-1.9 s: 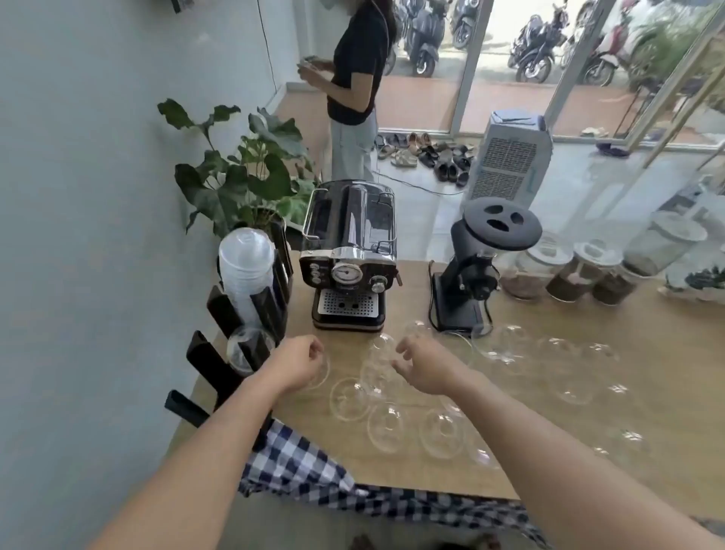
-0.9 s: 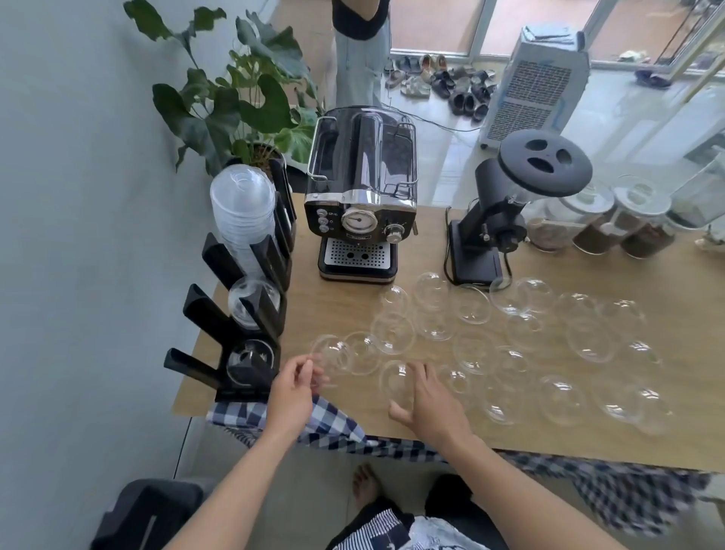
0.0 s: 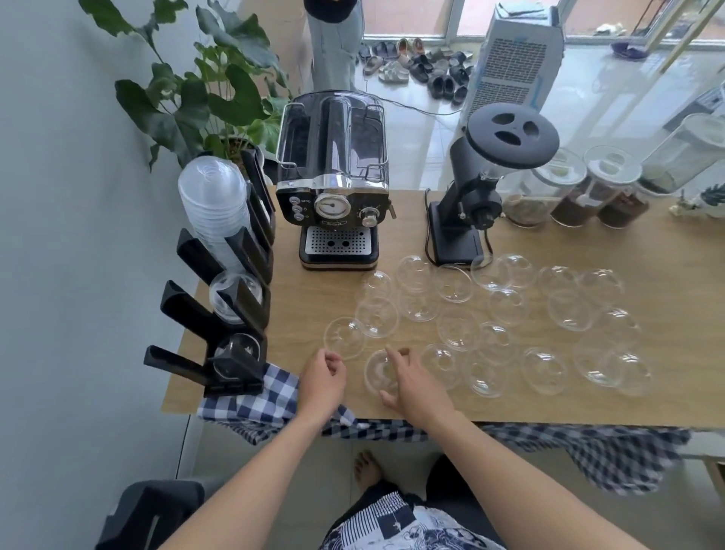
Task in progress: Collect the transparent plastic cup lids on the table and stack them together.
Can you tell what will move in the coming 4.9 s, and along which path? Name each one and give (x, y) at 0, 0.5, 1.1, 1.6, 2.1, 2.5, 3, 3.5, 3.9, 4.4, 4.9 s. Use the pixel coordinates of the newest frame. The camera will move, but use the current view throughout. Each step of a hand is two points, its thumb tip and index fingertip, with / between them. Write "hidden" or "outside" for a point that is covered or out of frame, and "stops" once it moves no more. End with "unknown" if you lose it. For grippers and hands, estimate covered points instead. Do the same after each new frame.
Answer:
stack of clear dome lids: (384, 372) (386, 372) (386, 372) (405, 372) (415, 366) (418, 368) (418, 368) (418, 368) (424, 364) (437, 347) (437, 347)
clear dome lid: (344, 338) (346, 338) (369, 372) hidden hidden hidden hidden hidden hidden hidden hidden
clear dome lid: (377, 315) (377, 315) (377, 315) (377, 315) (377, 315) (377, 315) (385, 327) (415, 365) hidden hidden hidden
clear dome lid: (485, 374) (485, 374) (485, 374) (485, 374) (485, 374) (485, 374) (486, 362) (457, 346) hidden hidden hidden
clear dome lid: (459, 330) (459, 330) (459, 330) (459, 330) (459, 330) (459, 330) (459, 330) (459, 330) (459, 330) (459, 330) (465, 315)
left hand: (338, 360)/(338, 359) (362, 359)/(336, 318) (387, 392)/(362, 346) (415, 394)/(389, 343) (367, 354)/(370, 336) (367, 344)/(377, 331) (387, 338)/(389, 330) (397, 372)/(400, 360) (395, 366)/(398, 358) (395, 330)/(400, 325) (421, 315)/(419, 310)
right hand: (380, 390)/(390, 343) (438, 388)/(432, 356) (431, 385)/(431, 347) (419, 383)/(434, 344) (411, 385)/(418, 345) (467, 386)/(480, 377) (476, 375)/(482, 379) (478, 360)/(463, 368) (445, 369)/(436, 377) (472, 350)/(475, 346) (477, 326)/(473, 326)

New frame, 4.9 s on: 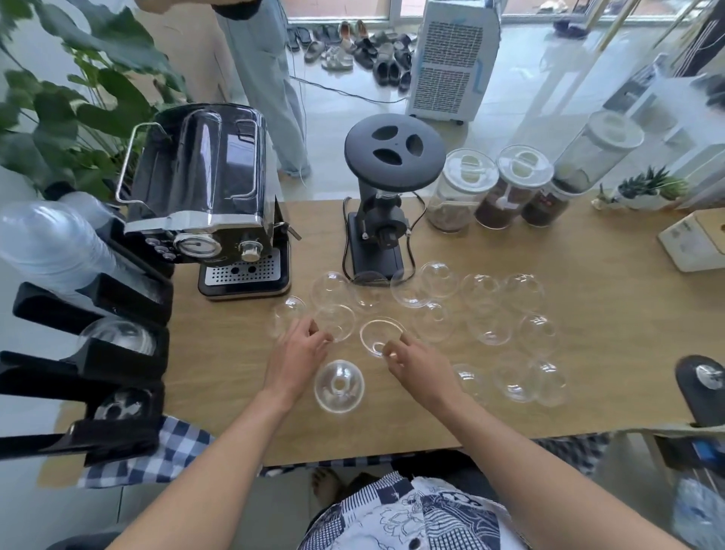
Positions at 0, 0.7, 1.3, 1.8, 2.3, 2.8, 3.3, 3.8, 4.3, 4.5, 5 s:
stack of clear dome lids: (339, 386) (339, 386) (345, 378) (346, 378) (346, 378) (346, 373) (351, 371) (362, 367) stops
clear dome lid: (383, 338) (348, 382) hidden hidden hidden hidden hidden hidden hidden hidden hidden
clear dome lid: (334, 322) (321, 353) hidden hidden hidden hidden hidden hidden hidden hidden hidden
clear dome lid: (289, 318) (289, 318) (289, 318) (288, 316) (305, 332) (343, 369) hidden hidden hidden hidden hidden
clear dome lid: (419, 361) (419, 361) (419, 361) (423, 362) (422, 352) (404, 348) hidden hidden hidden hidden hidden
clear dome lid: (331, 289) (331, 289) (331, 289) (331, 289) (331, 289) (331, 289) (331, 289) (331, 289) (324, 308) (315, 315) (344, 352)
clear dome lid: (369, 291) (369, 291) (369, 291) (369, 291) (369, 291) (369, 291) (369, 291) (369, 291) (364, 306) (364, 312) (368, 354)
left hand: (332, 346)/(330, 340) (294, 368)/(302, 377) (318, 374)/(325, 395) (304, 331)/(274, 300) (318, 345)/(293, 313) (357, 391)/(338, 348) (330, 394)/(320, 335) (338, 312)/(326, 267) (333, 327)/(321, 287) (330, 329)/(311, 291) (367, 366)/(343, 324)
right hand: (389, 354)/(387, 353) (369, 383)/(363, 392) (374, 375)/(377, 380) (403, 380)/(416, 349) (403, 364)/(420, 333) (386, 364)/(401, 327) (345, 386)/(349, 345) (376, 321)/(378, 325) (365, 321)/(363, 313) (377, 307)/(380, 311) (383, 341)/(386, 338)

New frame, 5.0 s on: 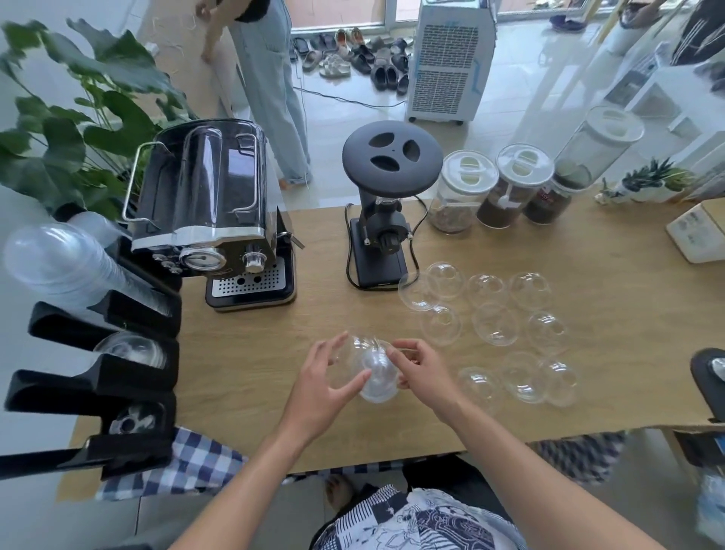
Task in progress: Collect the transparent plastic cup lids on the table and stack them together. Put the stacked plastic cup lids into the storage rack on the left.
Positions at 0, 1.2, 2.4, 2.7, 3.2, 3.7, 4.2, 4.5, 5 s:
stack of clear dome lids: (377, 378) (377, 378) (422, 352) (430, 345) (420, 351) (374, 370) (283, 411) (252, 414) (94, 376)
clear dome lid: (479, 390) (485, 391) (429, 345) hidden hidden hidden hidden hidden hidden
clear dome lid: (418, 290) (418, 290) (395, 283) (398, 330) hidden hidden hidden hidden hidden
left hand: (374, 372)/(348, 330) (407, 318)/(403, 307) (383, 290)/(390, 292) (377, 334)/(386, 330) (387, 350)/(391, 346) (347, 366)/(359, 369) (258, 408)/(277, 408) (225, 409)/(240, 415) (13, 381)/(50, 383)
right hand: (389, 346)/(392, 343) (481, 411)/(474, 375) (425, 372)/(410, 333) (424, 379)/(429, 315) (435, 331)/(430, 347) (383, 348)/(386, 364) (284, 388)/(292, 400) (251, 391)/(268, 398) (94, 351)/(136, 348)

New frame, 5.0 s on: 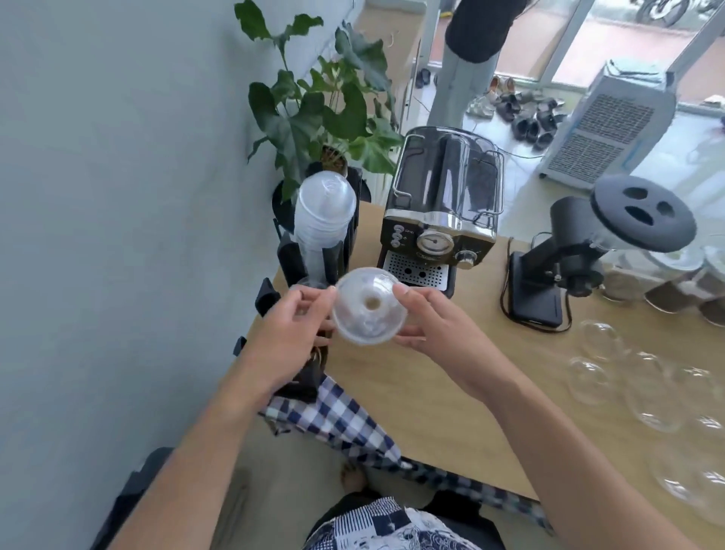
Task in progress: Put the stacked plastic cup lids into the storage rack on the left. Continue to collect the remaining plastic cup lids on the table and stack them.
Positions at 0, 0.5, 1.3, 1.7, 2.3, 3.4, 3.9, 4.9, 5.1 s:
stack of clear dome lids: (369, 305) (289, 321) (295, 350) (295, 349) (294, 349) (294, 349) hidden hidden hidden
clear dome lid: (590, 380) (590, 380) (590, 380) (590, 380) (590, 380) (590, 380) (597, 381) (628, 416) hidden
clear dome lid: (683, 471) (683, 471) (683, 471) (683, 471) (683, 471) (683, 471) (680, 468) (665, 411) (612, 415)
clear dome lid: (657, 405) (657, 405) (657, 405) (657, 405) (657, 405) (657, 405) (657, 405) (612, 354) (594, 359)
left hand: (333, 286)/(337, 298) (250, 294)/(240, 298) (268, 335)/(273, 338) (277, 333)/(274, 339) (255, 289)/(252, 283) (630, 404)/(631, 403) (606, 402)/(615, 366) (608, 347)/(609, 349) (576, 354)/(577, 355)
right hand: (401, 286)/(394, 295) (304, 293)/(327, 334) (307, 327)/(324, 343) (314, 340)/(324, 349) (360, 339)/(360, 339) (688, 433)/(680, 435) (654, 474)/(661, 469) (703, 425)/(684, 418) (652, 426)/(633, 419)

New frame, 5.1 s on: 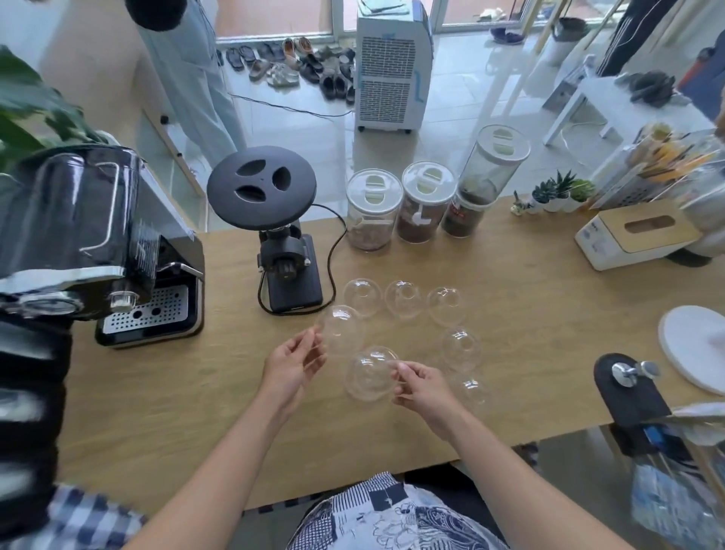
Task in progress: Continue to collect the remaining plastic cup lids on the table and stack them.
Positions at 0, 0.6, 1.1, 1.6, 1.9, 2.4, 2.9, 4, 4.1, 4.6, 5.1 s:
clear dome lid: (338, 330) (361, 378) hidden hidden hidden hidden hidden hidden hidden hidden hidden
clear dome lid: (361, 297) (361, 297) (361, 297) (363, 296) (357, 315) (374, 369) hidden hidden hidden hidden hidden
clear dome lid: (471, 395) (471, 395) (471, 395) (468, 402) (450, 388) (428, 357) (415, 372) hidden hidden hidden hidden
clear dome lid: (403, 298) (403, 298) (403, 298) (403, 298) (403, 298) (403, 298) (403, 298) (390, 323) (390, 325) (388, 334) (400, 350)
clear dome lid: (460, 348) (460, 348) (460, 348) (460, 348) (460, 348) (460, 348) (460, 348) (481, 370) (477, 366) (422, 364) hidden
stack of clear dome lids: hidden (361, 379) (371, 374) (371, 374) (371, 374) (374, 373) (410, 375) (427, 378) (427, 378) (422, 370) (421, 371)
left hand: (312, 336)/(319, 334) (335, 373)/(339, 373) (342, 362)/(344, 361) (374, 324)/(368, 286) (365, 333)/(364, 301) (382, 390)/(381, 345) (404, 400)/(395, 344) (401, 340)/(390, 331) (400, 342)/(388, 335) (399, 341)/(380, 338) (413, 367)/(395, 341)
right hand: (401, 369)/(388, 369) (396, 380)/(395, 381) (406, 380)/(408, 371) (448, 413)/(473, 385) (434, 401)/(457, 374) (416, 366)/(444, 340) (403, 388)/(426, 352) (472, 387)/(492, 379) (469, 379)/(493, 372) (417, 386)/(437, 345) (414, 389)/(435, 349)

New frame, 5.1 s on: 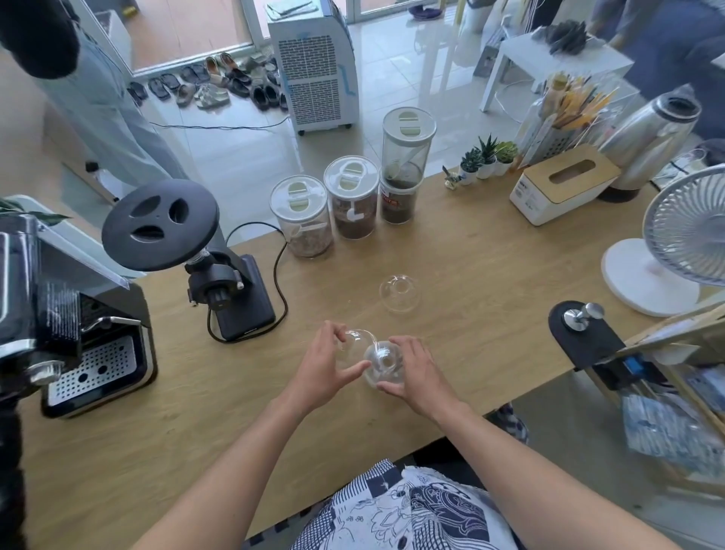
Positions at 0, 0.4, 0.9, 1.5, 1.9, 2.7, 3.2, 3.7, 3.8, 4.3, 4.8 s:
clear dome lid: (400, 293) (400, 293) (400, 294) (377, 325) (351, 376) hidden hidden hidden hidden hidden hidden
stack of clear dome lids: (384, 364) (385, 365) (370, 366) (360, 370) (351, 380) (328, 405) (327, 406) (293, 426) (273, 437) (170, 509) (145, 524)
left hand: (368, 364)/(345, 342) (397, 382)/(377, 339) (374, 392)/(381, 345) (378, 388)/(346, 344) (361, 412)/(324, 350) (319, 431)/(310, 391) (301, 422)/(292, 416) (264, 439)/(268, 437) (242, 451)/(247, 451) (115, 525)/(133, 527) (86, 545)/(118, 542)
right hand: (376, 384)/(391, 339) (392, 375)/(408, 327) (399, 316)/(406, 278) (374, 340)/(387, 309) (350, 401)/(353, 358) (336, 428)/(317, 389) (331, 389)/(352, 372) (289, 421)/(304, 427) (269, 434)/(286, 433) (146, 516)/(168, 514) (114, 533)/(149, 524)

